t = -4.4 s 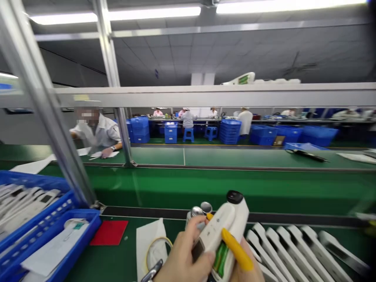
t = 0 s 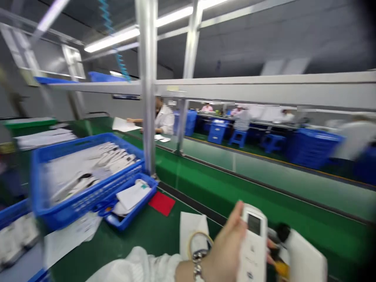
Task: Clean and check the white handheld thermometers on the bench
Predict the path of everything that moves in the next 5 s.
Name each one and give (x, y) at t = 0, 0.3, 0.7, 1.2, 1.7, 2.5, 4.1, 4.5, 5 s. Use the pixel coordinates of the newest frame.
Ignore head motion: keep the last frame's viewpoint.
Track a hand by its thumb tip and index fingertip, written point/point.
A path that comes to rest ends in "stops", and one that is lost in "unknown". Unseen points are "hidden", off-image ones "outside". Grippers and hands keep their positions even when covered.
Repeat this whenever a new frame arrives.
white handheld thermometer: (253, 247) (264, 279) outside outside outside outside outside outside hidden
left hand: (245, 220)/(238, 206) (254, 230)/(252, 220) (258, 237)/(249, 219) (258, 238)/(248, 219) (263, 242)/(275, 249) (280, 257)/(283, 256) (273, 245)/(264, 229) (279, 271)/(253, 229) unknown

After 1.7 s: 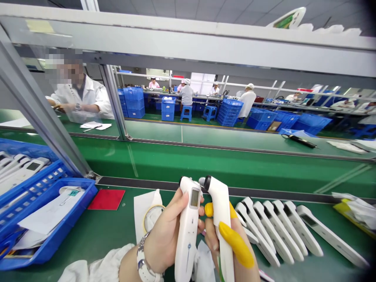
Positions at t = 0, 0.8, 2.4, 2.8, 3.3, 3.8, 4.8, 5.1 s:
white handheld thermometer: (187, 231) (195, 231) (192, 227) (186, 227) hidden hidden (165, 262) (172, 265)
white handheld thermometer: (222, 227) (222, 231) (217, 231) (200, 233) (179, 269) (179, 272) (179, 277) outside
white cleaning cloth: (204, 262) (204, 262) (204, 262) (204, 262) (204, 262) (210, 203) (195, 267) (184, 273)
left hand: (188, 192)/(198, 192) (195, 199)/(199, 196) (191, 193)/(190, 181) (193, 210)/(183, 185) unknown
right hand: (226, 217)/(212, 217) (234, 212)/(212, 210) (213, 213)/(204, 213) (179, 232)/(189, 199) (177, 280)/(182, 245) (219, 212)/(213, 198) (208, 277)/(198, 258) outside/(185, 268)

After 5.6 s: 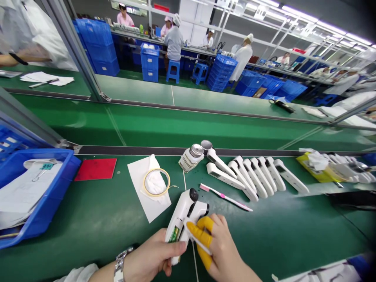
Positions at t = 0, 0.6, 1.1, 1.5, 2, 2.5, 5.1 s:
white handheld thermometer: (180, 218) (179, 219) (178, 216) (179, 220) (187, 214) (185, 212) hidden
white handheld thermometer: (189, 228) (187, 231) (187, 227) (194, 230) (201, 222) (215, 216) hidden
white cleaning cloth: (196, 237) (198, 226) (215, 206) (232, 205) stops
left hand: (189, 239)/(181, 240) (188, 241)/(181, 241) (186, 240)/(183, 239) (188, 251)/(190, 248) (200, 243)/(201, 243) (196, 230)/(192, 222) unknown
right hand: (203, 231)/(190, 220) (205, 229)/(198, 226) (219, 218)/(214, 213) (187, 234)/(182, 224) (196, 230)/(190, 219) (207, 226)/(203, 215) outside

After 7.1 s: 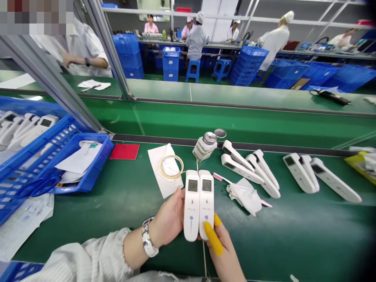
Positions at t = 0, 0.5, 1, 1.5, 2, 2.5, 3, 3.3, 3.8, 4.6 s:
white cleaning cloth: (246, 196) (246, 196) (246, 196) (246, 196) (246, 196) (246, 196) (235, 191) (204, 210) (211, 199) (229, 189)
white handheld thermometer: (192, 205) (190, 207) (189, 206) (189, 205) (188, 202) (189, 203) (193, 212) (191, 210) (192, 208) (194, 216)
white handheld thermometer: (206, 205) (206, 206) (205, 207) (204, 205) (200, 203) (200, 203) (202, 215) (199, 213) (199, 211) (228, 213)
left hand: (182, 186)/(199, 189) (183, 187)/(200, 190) (185, 189)/(202, 193) (184, 190)/(195, 188) (193, 202)/(198, 188) (199, 210)/(198, 193) (208, 231)/(201, 198) (209, 231)/(201, 194) (210, 230)/(200, 192) (205, 220)/(204, 201)
right hand: (203, 224)/(199, 213) (203, 228)/(197, 215) (202, 229)/(198, 213) (200, 239)/(200, 217) (196, 243)/(200, 220) (196, 244)/(196, 225) (239, 200)/(237, 194) (210, 208)/(204, 205) (217, 194)/(214, 192) (225, 216)/(220, 206)

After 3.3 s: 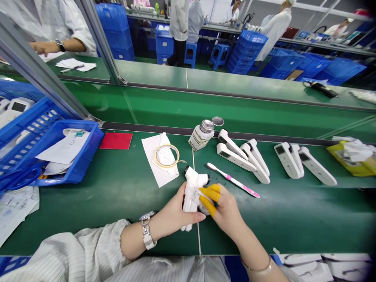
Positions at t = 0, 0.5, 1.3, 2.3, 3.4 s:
white cleaning cloth: (200, 197) (207, 186) (226, 176) stops
white handheld thermometer: (188, 197) (188, 196) (190, 203) (194, 201) (195, 207)
white handheld thermometer: (196, 200) (195, 198) (223, 200) (212, 205) (212, 208)
left hand: (206, 216)/(197, 183) (206, 215)/(196, 180) (202, 206)/(200, 189) (192, 190)/(198, 185) (200, 206)/(200, 188)
right hand: (206, 195)/(200, 192) (213, 182)/(210, 180) (221, 203)/(216, 193) (223, 198)/(216, 184) (216, 205)/(221, 186)

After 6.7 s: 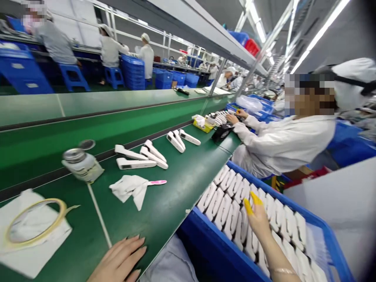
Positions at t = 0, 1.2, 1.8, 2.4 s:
white handheld thermometer: (153, 157) (109, 230) (111, 238) (112, 240)
white handheld thermometer: (156, 151) (104, 255) (120, 223) (116, 226)
right hand: (246, 202)/(248, 196) outside/(92, 251) (100, 250)/(97, 237) (92, 260)/(88, 241)

